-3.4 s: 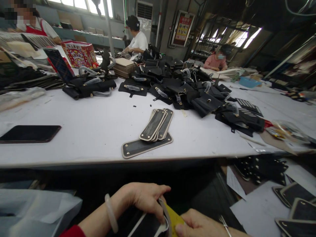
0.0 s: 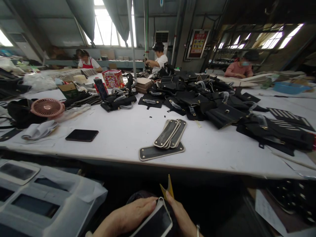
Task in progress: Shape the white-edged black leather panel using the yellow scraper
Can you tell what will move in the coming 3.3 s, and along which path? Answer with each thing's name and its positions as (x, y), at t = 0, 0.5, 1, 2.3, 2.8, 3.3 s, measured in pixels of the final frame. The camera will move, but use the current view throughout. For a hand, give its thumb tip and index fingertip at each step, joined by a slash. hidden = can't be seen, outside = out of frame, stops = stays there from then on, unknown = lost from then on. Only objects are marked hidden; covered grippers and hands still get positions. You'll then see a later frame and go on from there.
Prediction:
yellow scraper: (167, 192) hidden hidden (170, 193) (171, 198) (172, 209)
white-edged black leather panel: (155, 224) (159, 217) (153, 226) (156, 212) (158, 216) (155, 227)
left hand: (159, 200)/(168, 202) (159, 200)/(169, 204) (159, 202)/(158, 220) (155, 204)/(161, 186) (156, 203)/(163, 188) (156, 204)/(164, 198)

